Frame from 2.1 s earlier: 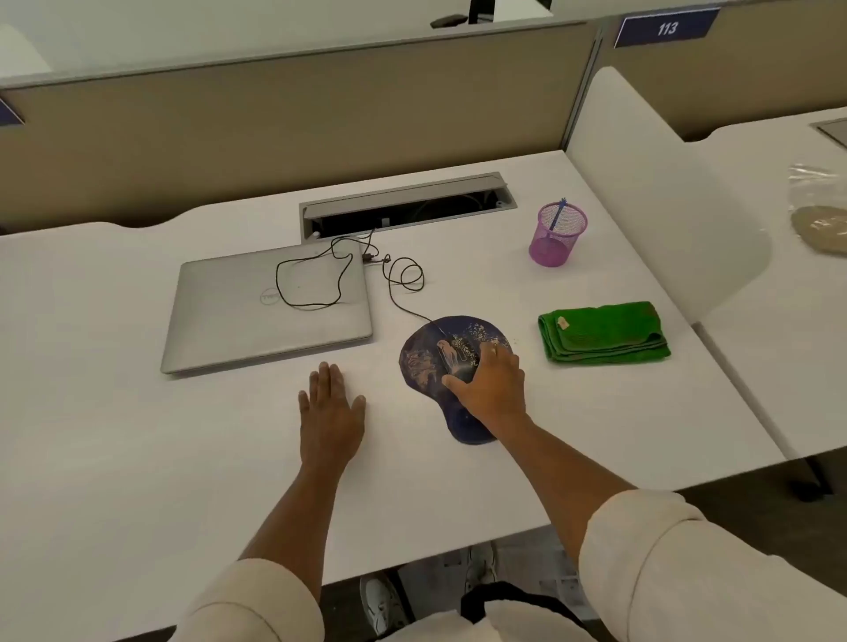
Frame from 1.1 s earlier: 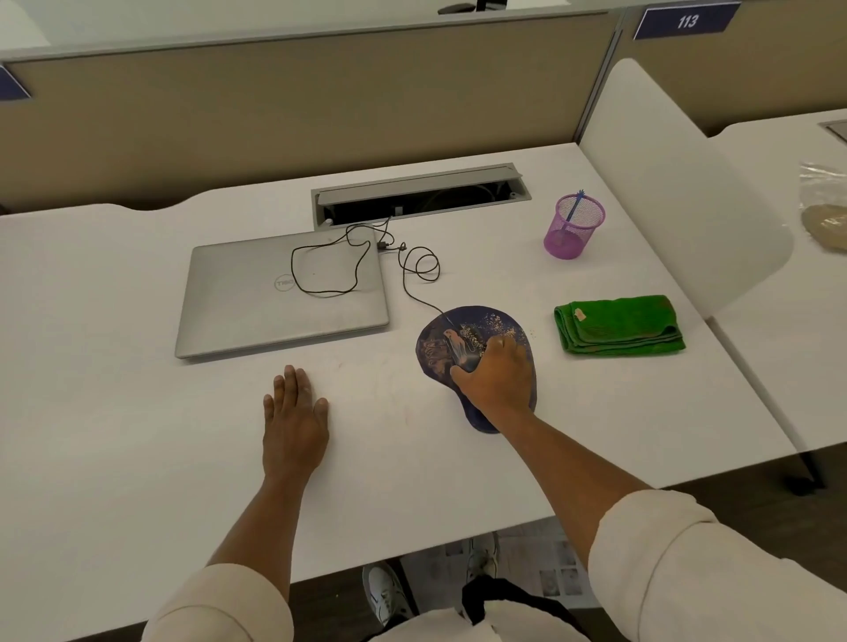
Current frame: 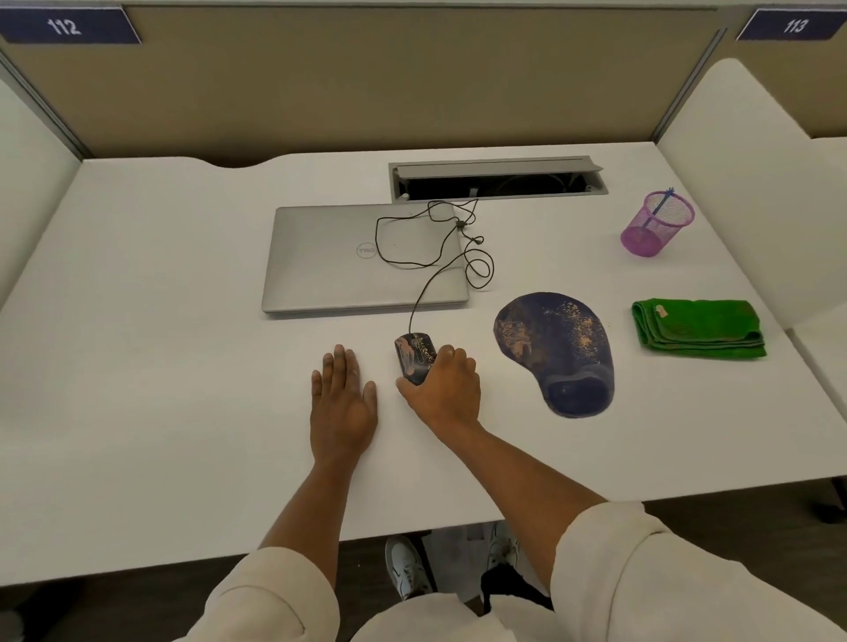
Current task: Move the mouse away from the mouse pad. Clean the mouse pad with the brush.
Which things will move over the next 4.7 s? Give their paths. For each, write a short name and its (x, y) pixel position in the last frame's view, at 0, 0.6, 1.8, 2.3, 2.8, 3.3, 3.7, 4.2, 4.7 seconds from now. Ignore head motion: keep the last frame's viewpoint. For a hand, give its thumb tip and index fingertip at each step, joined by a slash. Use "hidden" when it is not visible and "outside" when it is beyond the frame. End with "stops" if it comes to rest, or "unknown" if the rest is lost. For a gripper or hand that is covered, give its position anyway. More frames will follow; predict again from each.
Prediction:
small blue brush: (656, 209) (656, 209) (656, 209) (656, 209) (656, 209) (657, 209) (665, 204) (682, 196) (604, 305)
left hand: (366, 383)/(343, 352) (366, 384)/(342, 352) (535, 312)/(519, 278) (597, 276)/(576, 255) (607, 266)/(580, 238) (615, 256)/(580, 233) (606, 262)/(580, 235) (596, 266)/(571, 239) (546, 347)/(514, 304)
right hand: (400, 376)/(440, 356) (399, 376)/(441, 354) (577, 326)/(585, 308) (642, 281)/(648, 264) (692, 217)/(689, 207) (669, 192)/(671, 187) (677, 185)/(677, 183) (701, 171)/(700, 176) (611, 288)/(613, 287)

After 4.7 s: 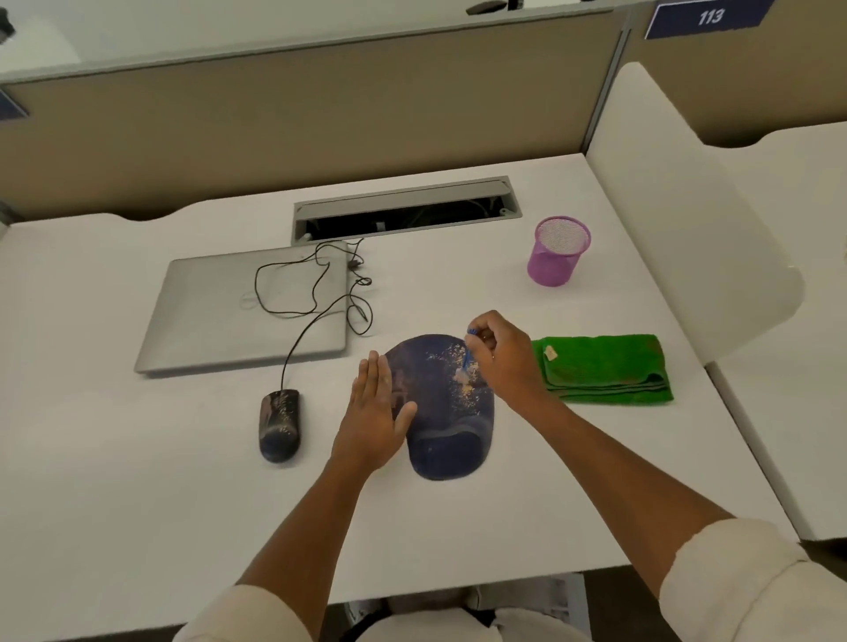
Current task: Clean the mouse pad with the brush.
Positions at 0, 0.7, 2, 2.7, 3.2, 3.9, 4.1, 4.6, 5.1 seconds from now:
small blue brush: (468, 355) (468, 366) (441, 335) (447, 330) (435, 339) (438, 337) (451, 330) (463, 325) (468, 329)
left hand: (413, 401)/(381, 355) (413, 441)/(361, 385) (413, 438)/(368, 382) stops
right hand: (470, 337)/(472, 336) (468, 360)/(469, 363) (441, 321)/(442, 328) (448, 320)/(448, 326) (434, 327)/(434, 333) (440, 329)/(439, 336) (453, 320)/(452, 327) (464, 315)/(463, 322) (474, 318)/(475, 328)

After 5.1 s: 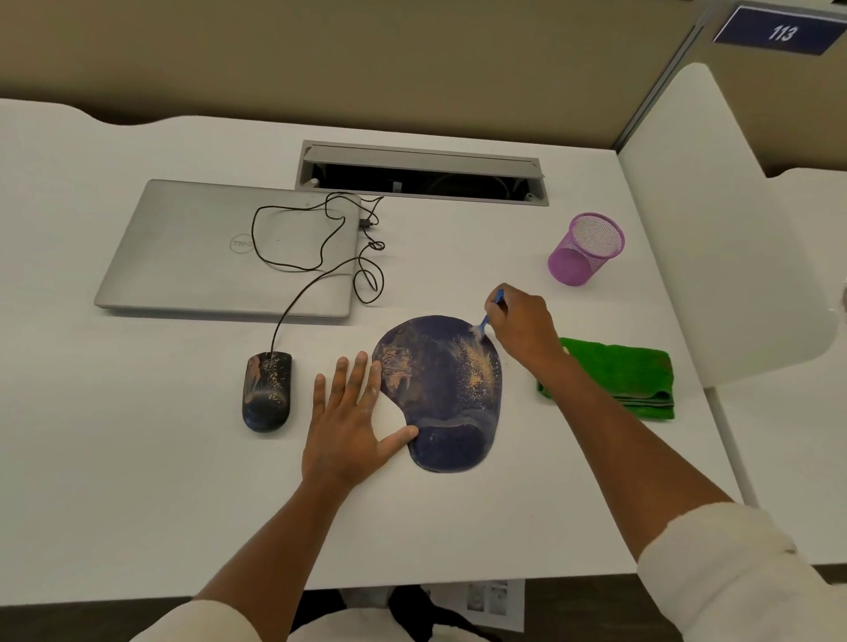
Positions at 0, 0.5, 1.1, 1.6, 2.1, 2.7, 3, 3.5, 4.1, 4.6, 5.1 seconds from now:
small blue brush: (487, 316) (508, 351) (513, 331) (486, 321) (467, 326) (455, 335) (436, 319) (466, 347) (480, 335) (472, 337) (472, 310)
right hand: (498, 307)/(496, 317) (515, 336)/(513, 347) (521, 321)/(518, 328) (494, 315)/(489, 321) (470, 310)/(470, 321) (453, 319)/(454, 328) (440, 314)/(441, 322) (467, 339)/(472, 344) (479, 325)/(477, 331) (473, 318)/(472, 325) (478, 296)/(477, 304)

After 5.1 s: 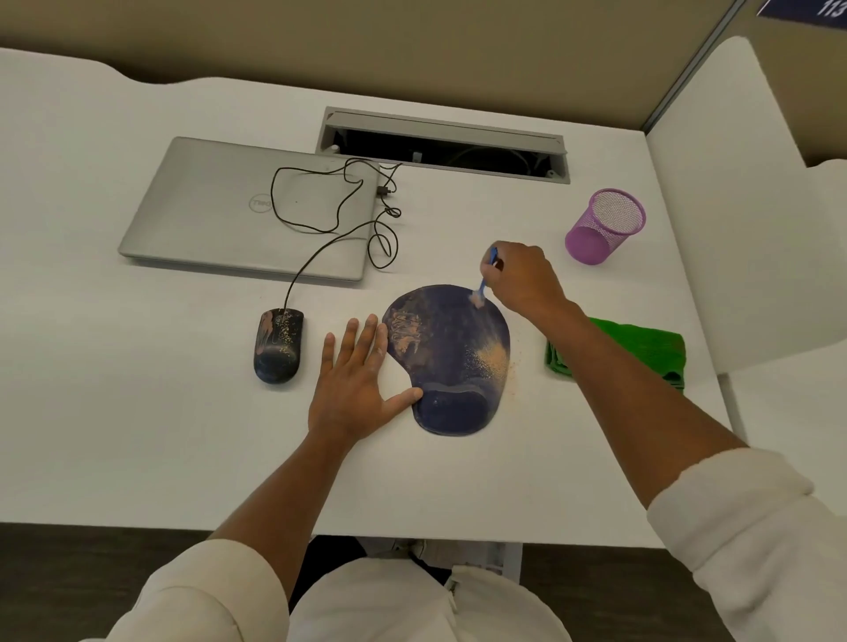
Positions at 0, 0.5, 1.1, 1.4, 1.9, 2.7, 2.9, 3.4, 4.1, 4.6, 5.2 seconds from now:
small blue brush: (484, 278) (496, 285) (513, 315) (510, 310) (477, 316) (505, 335) (478, 324) (455, 313) (493, 337) (510, 348) (481, 360)
right hand: (491, 264)/(490, 273) (500, 276)/(499, 284) (517, 315)/(514, 320) (515, 298)/(512, 305) (481, 314)/(476, 317) (505, 327)/(498, 329) (484, 324)/(478, 326) (458, 309)/(456, 312) (491, 330)/(493, 334) (510, 341)/(509, 349) (489, 351)/(487, 364)

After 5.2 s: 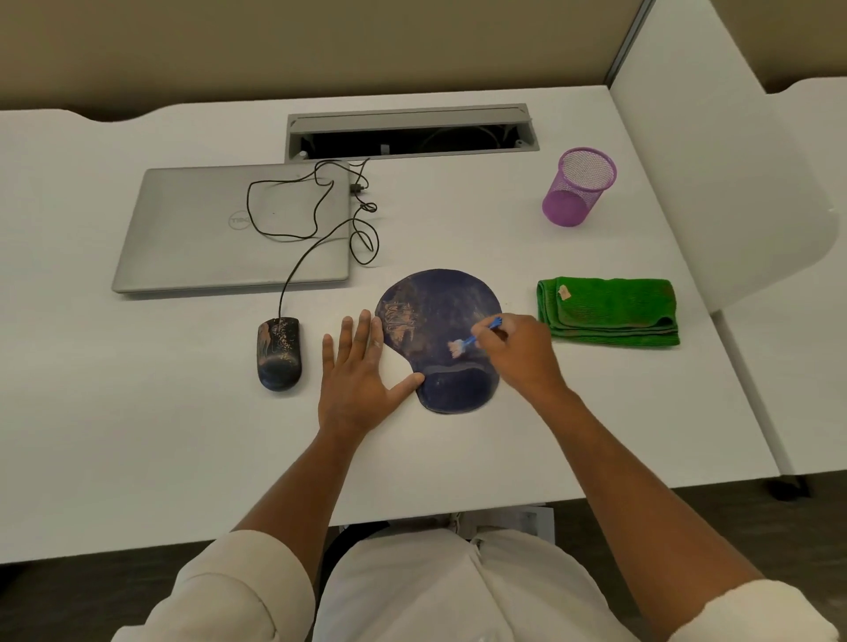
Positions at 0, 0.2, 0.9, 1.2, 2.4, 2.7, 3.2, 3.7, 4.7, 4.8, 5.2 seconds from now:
small blue brush: (475, 336) (503, 325) (485, 277) (504, 316) (508, 337) (469, 278) (451, 287) (454, 312) (495, 306) (489, 280) (489, 277)
right hand: (481, 326)/(481, 339) (507, 312)/(509, 329) (486, 271)/(485, 276) (507, 303)/(506, 312) (512, 321)/(511, 332) (472, 264)/(469, 271) (454, 269)/(451, 275) (460, 300)/(458, 307) (499, 289)/(495, 296) (495, 269)/(489, 276) (493, 264)/(492, 268)

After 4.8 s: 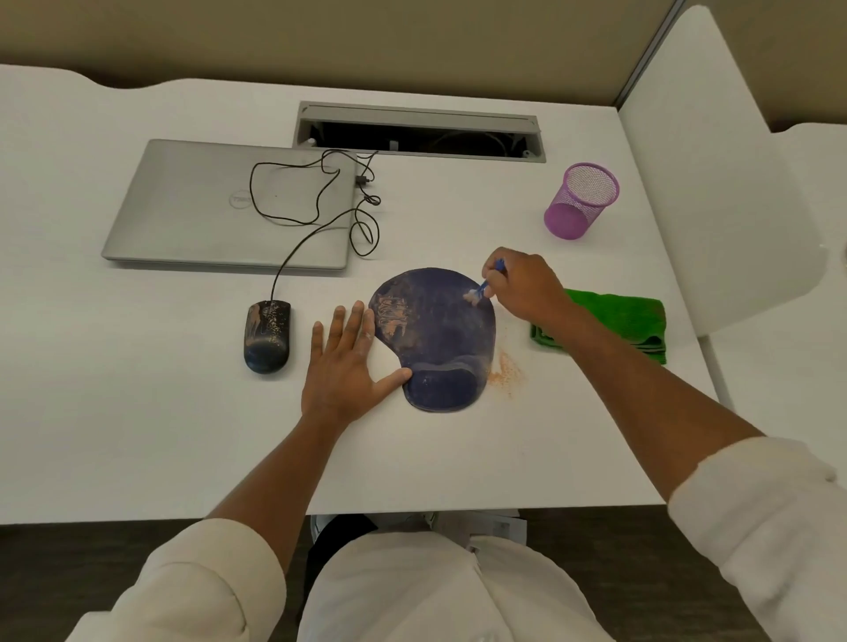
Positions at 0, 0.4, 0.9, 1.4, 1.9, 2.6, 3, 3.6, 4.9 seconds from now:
small blue brush: (486, 283) (486, 280) (491, 281) (487, 301) (466, 308) (449, 306) (482, 314) (487, 294) (501, 338)
right hand: (492, 272)/(486, 279) (491, 268)/(490, 271) (498, 276)/(497, 285) (485, 290)/(490, 306) (467, 286)/(467, 299) (454, 293)/(449, 304) (485, 313)/(487, 310) (491, 287)/(488, 297) (507, 333)/(497, 344)

